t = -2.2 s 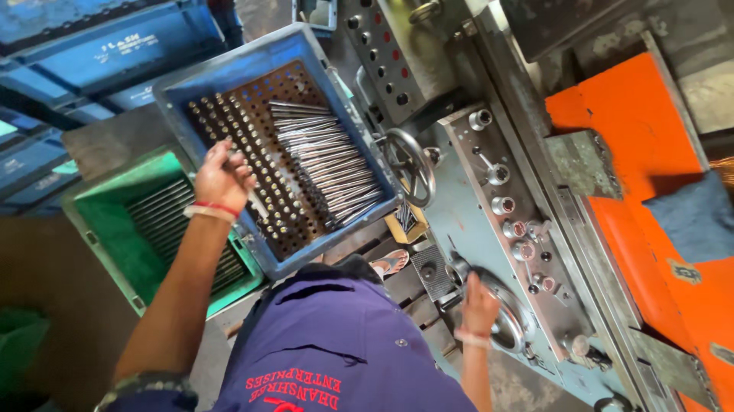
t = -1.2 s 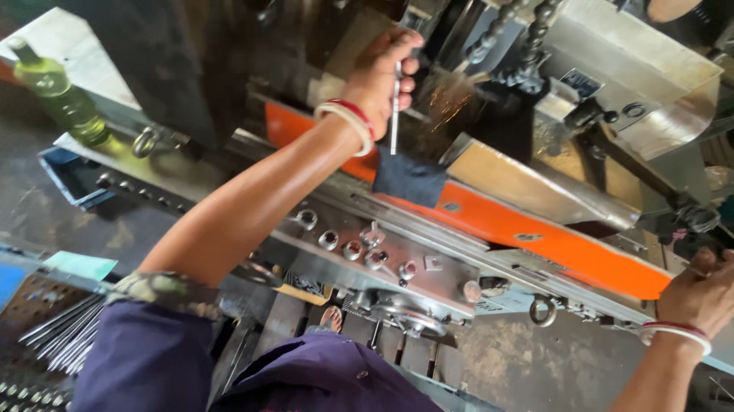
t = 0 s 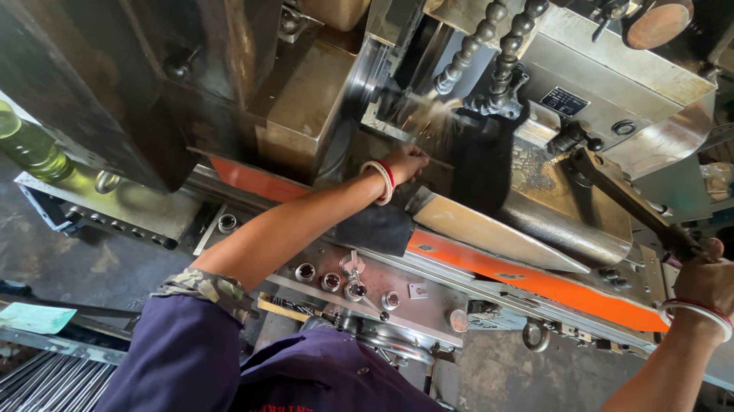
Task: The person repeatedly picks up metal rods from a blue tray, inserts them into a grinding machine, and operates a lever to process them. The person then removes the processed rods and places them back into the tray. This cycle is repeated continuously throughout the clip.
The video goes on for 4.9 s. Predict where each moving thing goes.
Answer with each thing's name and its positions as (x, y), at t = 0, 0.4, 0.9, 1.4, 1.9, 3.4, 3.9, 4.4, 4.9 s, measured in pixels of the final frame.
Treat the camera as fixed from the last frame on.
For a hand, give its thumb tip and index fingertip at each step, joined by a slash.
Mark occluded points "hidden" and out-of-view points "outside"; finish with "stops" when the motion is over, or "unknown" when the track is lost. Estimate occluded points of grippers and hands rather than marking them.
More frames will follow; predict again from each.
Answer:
metal rod: (434, 161) (432, 162) (434, 162) (435, 162) (436, 157) hidden (438, 114) stops
long dark machine lever: (634, 206) (633, 205) (635, 205) (636, 208) (640, 214) (650, 210) (649, 213) (643, 217) (640, 217)
left hand: (430, 159)/(428, 160) (429, 160)/(426, 160) (432, 147)/(429, 152) (433, 114)/(437, 122) (436, 88)/(442, 103) (429, 108)/(426, 124) (414, 96)/(418, 96) (410, 96)/(418, 95) (408, 96)/(412, 93)
right hand: (713, 253)/(698, 276) (714, 248)/(699, 269) (715, 248)/(699, 270) (717, 258)/(707, 288) (721, 260)/(719, 293) (732, 252)/(722, 279) (733, 254)/(722, 279) (727, 262)/(726, 301) (721, 268)/(721, 303)

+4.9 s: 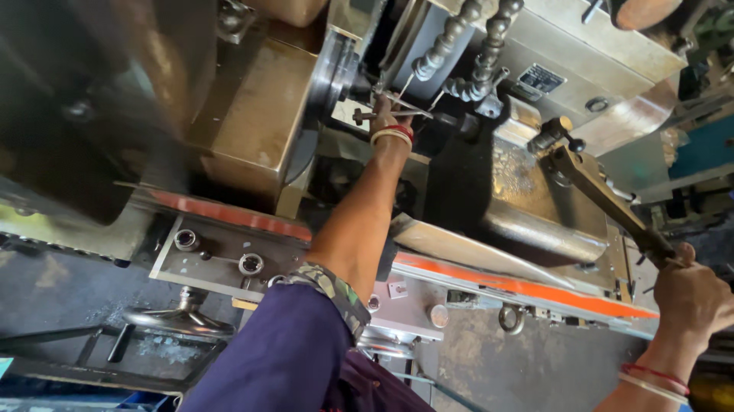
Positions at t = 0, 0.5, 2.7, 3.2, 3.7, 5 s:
metal rod: (398, 113) (399, 112) hidden hidden hidden outside
right hand: (686, 256)/(683, 287) (676, 265)/(675, 297) outside outside outside (360, 411)/(343, 389)

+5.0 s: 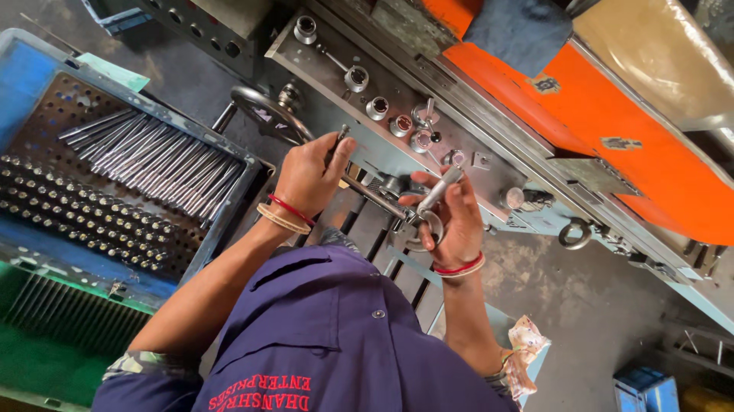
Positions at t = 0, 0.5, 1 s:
metal rod: (373, 197) (378, 214) (381, 222)
left hand: (352, 143)/(341, 155) (368, 162)/(353, 172) (370, 171)/(357, 176)
right hand: (459, 185)/(445, 168) (458, 187)/(433, 169) (463, 194)/(436, 186)

